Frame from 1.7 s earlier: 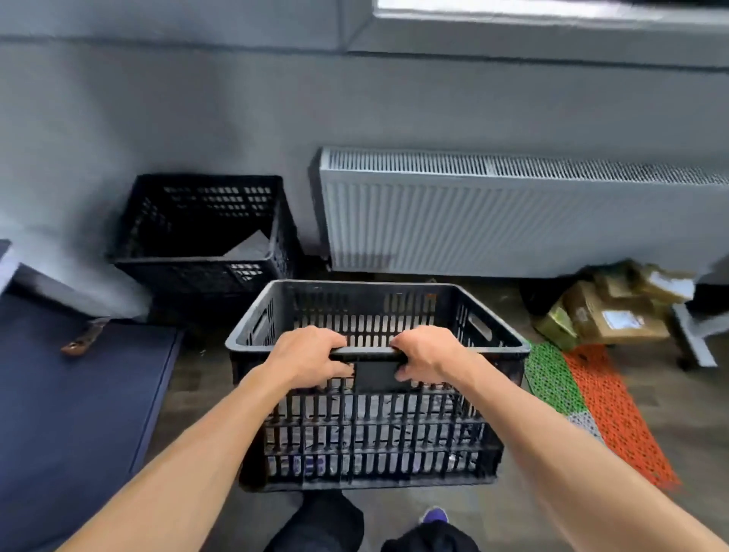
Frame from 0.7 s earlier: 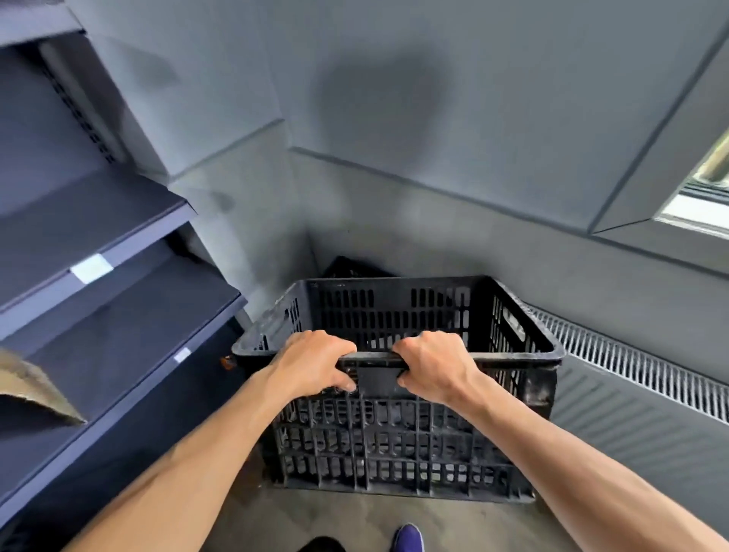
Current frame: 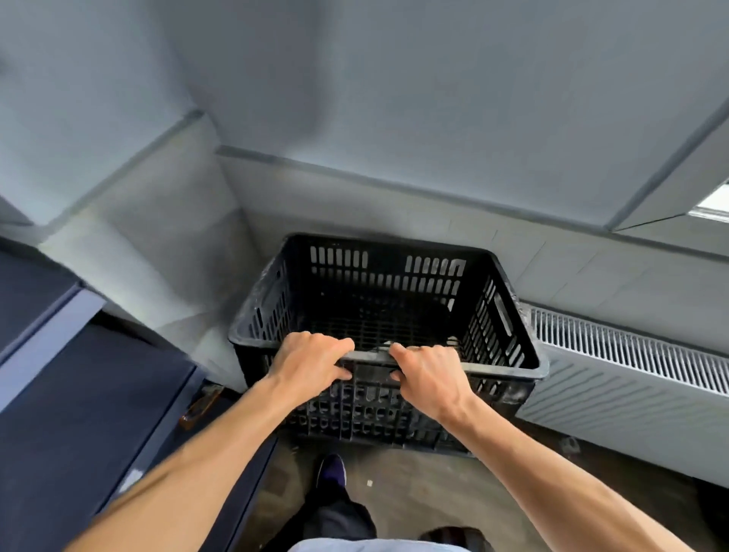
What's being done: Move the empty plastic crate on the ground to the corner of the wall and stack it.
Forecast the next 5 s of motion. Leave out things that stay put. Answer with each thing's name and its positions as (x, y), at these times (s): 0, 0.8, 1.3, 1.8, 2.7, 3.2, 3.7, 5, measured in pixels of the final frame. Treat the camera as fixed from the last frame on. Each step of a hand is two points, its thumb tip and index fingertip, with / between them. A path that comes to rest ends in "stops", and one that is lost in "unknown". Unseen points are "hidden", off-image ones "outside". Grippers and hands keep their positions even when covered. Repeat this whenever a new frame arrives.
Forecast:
large black plastic crate with rounded rim: (385, 330) (358, 302) (355, 302) (355, 305) (348, 299) stops
left hand: (354, 366)/(338, 354) (311, 351)/(301, 341) (304, 339)/(298, 342) (317, 353)/(320, 343) (297, 344)/(300, 343) (302, 357)/(305, 354) (304, 363)/(310, 361) (339, 359)/(338, 357)
right hand: (391, 365)/(393, 350) (367, 367)/(356, 354) (379, 362)/(368, 345) (364, 363)/(368, 350) (369, 367)/(357, 343) (368, 372)/(363, 361) (360, 373)/(365, 364) (415, 385)/(413, 375)

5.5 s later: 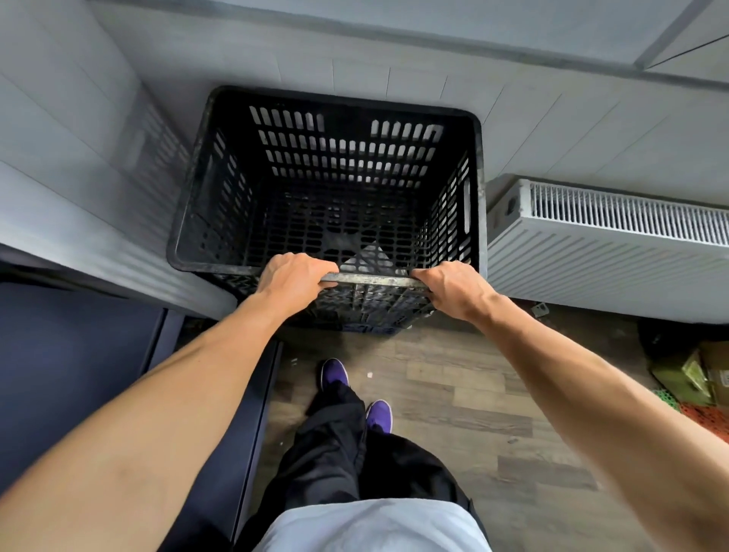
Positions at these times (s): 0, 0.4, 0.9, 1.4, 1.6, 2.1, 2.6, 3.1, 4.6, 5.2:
large black plastic crate with rounded rim: (336, 207) (340, 212) (335, 209) (336, 199) (338, 197) (350, 200) (349, 201) (352, 198) (366, 210) (364, 210)
left hand: (326, 275)/(335, 270) (335, 276)/(344, 269) (337, 274)/(335, 273) (327, 266)/(321, 271) (323, 266)/(319, 274) (335, 270)/(327, 278) (336, 271)/(329, 276) (293, 273)/(276, 273) (284, 269)/(271, 271) (285, 276)/(272, 271)
right hand: (435, 288)/(414, 270) (443, 286)/(423, 267) (435, 283)/(419, 274) (425, 284)/(408, 270) (403, 288)/(402, 268) (409, 284)/(414, 270) (375, 294)/(375, 269) (361, 282)/(377, 273) (354, 277)/(372, 274) (351, 280)/(368, 276)

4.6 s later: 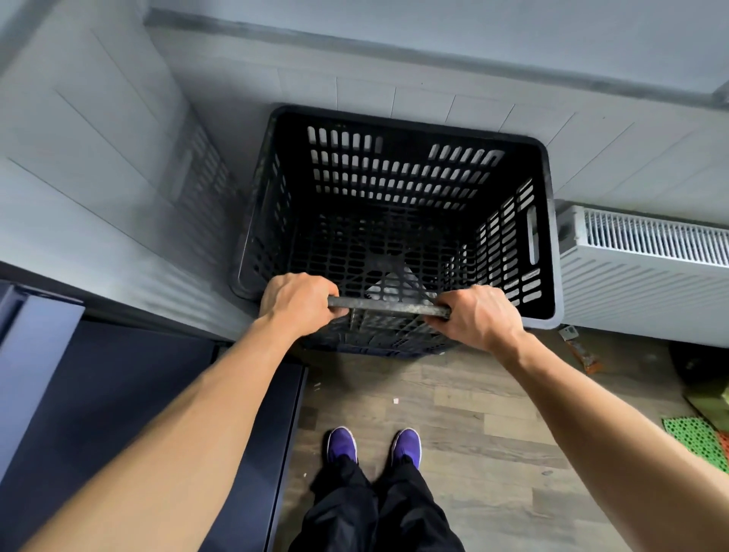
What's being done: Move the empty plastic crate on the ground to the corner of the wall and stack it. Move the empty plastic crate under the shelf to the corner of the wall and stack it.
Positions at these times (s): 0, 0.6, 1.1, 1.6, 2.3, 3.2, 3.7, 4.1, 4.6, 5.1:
large black plastic crate with rounded rim: (396, 231) (395, 231) (379, 229) (374, 226) stops
left hand: (347, 304)/(330, 304) (349, 311)/(332, 305) (387, 330)/(373, 292) (409, 389)/(381, 344) outside outside outside outside outside outside
right hand: (423, 312)/(439, 309) (421, 316)/(434, 310) (437, 333)/(433, 299) (432, 355)/(412, 314) outside outside outside outside outside outside

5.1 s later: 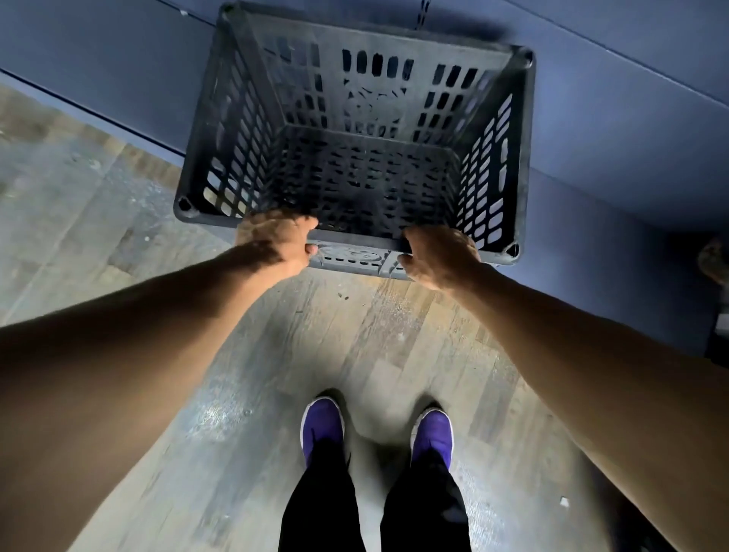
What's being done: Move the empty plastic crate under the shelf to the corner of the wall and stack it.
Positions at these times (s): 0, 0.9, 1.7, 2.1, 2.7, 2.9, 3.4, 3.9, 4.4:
dark plastic crate with round emblem: (362, 154) (403, 329) hidden hidden hidden hidden hidden hidden hidden
left hand: (317, 239)/(312, 207) (351, 306)/(357, 258) outside unknown
right hand: (401, 258)/(409, 238) (459, 369)/(480, 346) unknown

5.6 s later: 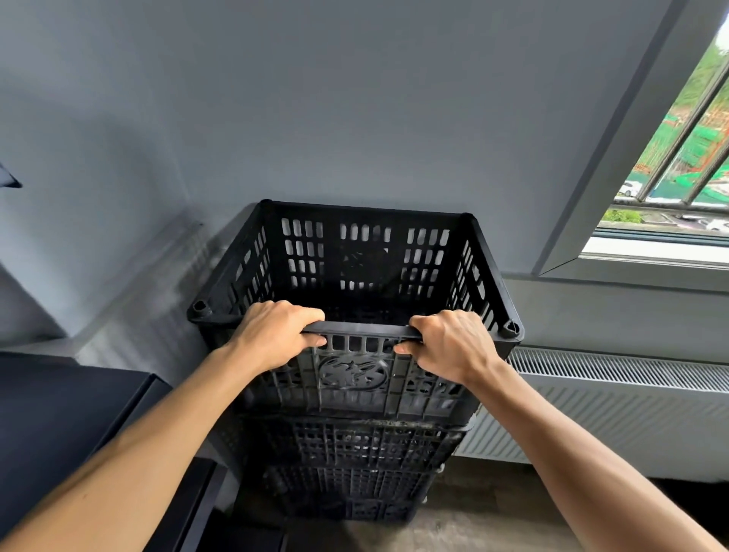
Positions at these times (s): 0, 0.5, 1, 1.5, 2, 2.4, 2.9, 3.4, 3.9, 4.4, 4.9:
left hand: (329, 333)/(327, 313) (336, 332)/(326, 322) (327, 334)/(305, 326) (327, 338)/(301, 330) (330, 336)/(307, 327) (331, 334)/(309, 325) (267, 271)/(263, 258) (261, 264)/(247, 224) (256, 267)/(246, 225) (264, 285)/(240, 240) (302, 287)/(289, 259)
right hand: (394, 341)/(419, 333) (401, 340)/(429, 333) (414, 341)/(446, 336) (412, 343)/(447, 342) (413, 340)/(450, 339) (411, 341)/(451, 341) (445, 290)/(460, 300) (478, 288)/(476, 249) (488, 286)/(486, 242) (483, 287)/(484, 246) (464, 299)/(467, 281)

